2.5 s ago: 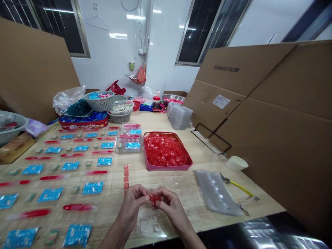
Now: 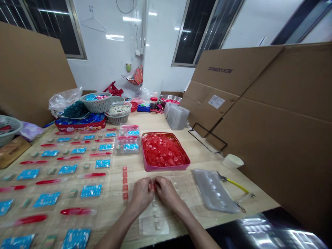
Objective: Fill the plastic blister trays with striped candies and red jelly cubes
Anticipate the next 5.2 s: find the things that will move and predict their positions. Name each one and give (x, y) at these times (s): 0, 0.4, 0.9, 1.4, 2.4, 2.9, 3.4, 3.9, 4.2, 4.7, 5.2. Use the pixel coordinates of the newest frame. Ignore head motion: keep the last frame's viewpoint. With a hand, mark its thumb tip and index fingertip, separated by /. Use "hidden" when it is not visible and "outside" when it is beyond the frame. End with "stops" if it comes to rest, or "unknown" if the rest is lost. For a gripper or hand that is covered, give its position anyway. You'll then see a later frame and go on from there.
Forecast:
red jelly cube: hidden hidden hidden (186, 212) (158, 209) (158, 210) (156, 195) (153, 190) (153, 191) hidden hidden
red jelly cube: hidden hidden hidden hidden hidden hidden hidden hidden hidden (174, 164) (159, 174)
left hand: (150, 187)/(153, 188) (151, 188)/(155, 188) (152, 187)/(154, 189) (155, 188)/(155, 192) (157, 213)/(156, 204) (159, 212)/(155, 203) (155, 195)/(155, 193) (149, 190)/(155, 192) (151, 194)/(157, 190) (149, 187)/(154, 191) (152, 178)/(156, 181)
right hand: (158, 185)/(155, 188) (158, 181)/(160, 182) (212, 242)/outside (191, 212)/(185, 203) (161, 207)/(159, 204) (159, 215)/(159, 206) (157, 194)/(158, 189) (160, 189)/(154, 191) (158, 190)/(151, 191) (172, 165)/(170, 165) (160, 176)/(159, 171)

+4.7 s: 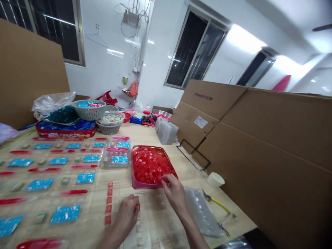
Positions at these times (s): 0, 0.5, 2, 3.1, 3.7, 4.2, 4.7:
red jelly cube: (164, 181) (149, 192) (139, 210) hidden (138, 213) stops
left hand: (136, 207)/(141, 213) (142, 196)/(144, 200) (136, 213)/(139, 217) (143, 226)/(141, 224) (134, 228)/(138, 230) (142, 224)/(147, 229) (138, 221)/(142, 227)
right hand: (162, 183)/(159, 182) (150, 195)/(149, 189) (143, 205)/(139, 210) (145, 226)/(145, 216) (143, 223)/(145, 221) (148, 217)/(143, 220) (161, 180)/(159, 181)

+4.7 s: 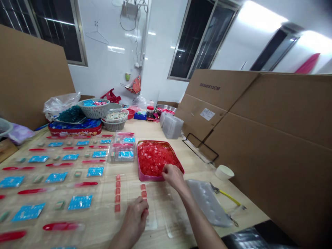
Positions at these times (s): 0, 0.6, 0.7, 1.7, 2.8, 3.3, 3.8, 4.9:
clear blister tray with red cubes: (114, 194) (114, 194) (114, 194) (114, 194) (114, 192) (111, 179) (116, 151) (122, 147)
red jelly cube: hidden (149, 200) (148, 204) (144, 214) hidden hidden hidden hidden
left hand: (145, 210)/(148, 216) (149, 199)/(147, 203) (147, 205)/(145, 205) (139, 219)/(147, 218) unknown
right hand: (166, 172)/(164, 174) (151, 201)/(152, 203) (149, 205)/(151, 206) (149, 218)/(144, 223) (124, 202)/(123, 208) (124, 179)/(124, 161) (128, 152)/(130, 153) (129, 145)/(133, 144)

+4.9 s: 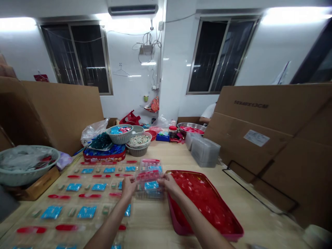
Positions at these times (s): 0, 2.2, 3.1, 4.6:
clear blister tray with red cubes: (148, 181) (176, 162) (176, 162) hidden
clear blister tray: hidden outside (152, 165) (175, 162)
blister tray with blue candy packet: (149, 185) (176, 165) (176, 165) hidden
blister tray with blue candy packet: (151, 166) (151, 166) (153, 169) (176, 165)
right hand: (156, 179)/(161, 178) outside/(161, 248) (159, 163)/(161, 163) (196, 169)/(196, 169)

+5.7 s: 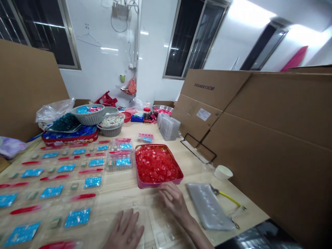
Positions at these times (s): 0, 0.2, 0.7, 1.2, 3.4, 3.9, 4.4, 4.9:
red jelly cube: hidden hidden (145, 185) (136, 200) hidden (133, 199) stops
left hand: (135, 238)/(141, 227) (144, 236)/(150, 224) (135, 196)/(137, 191) (134, 199)/(135, 197) (144, 194)/(142, 192) (136, 209)/(139, 209) (132, 208)/(137, 210) (132, 198)/(135, 201)
right hand: (161, 190)/(158, 190) (157, 177)/(156, 177) (146, 182)/(147, 182) (138, 199)/(138, 201) unknown

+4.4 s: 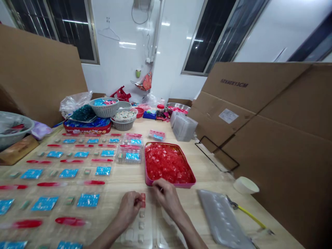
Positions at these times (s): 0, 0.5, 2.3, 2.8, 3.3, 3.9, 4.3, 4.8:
red jelly cube: hidden hidden hidden hidden hidden hidden (148, 189) (138, 202)
left hand: (138, 203)/(142, 205) (139, 193)/(141, 196) unknown
right hand: (156, 186)/(152, 189) (161, 174)/(158, 174) unknown

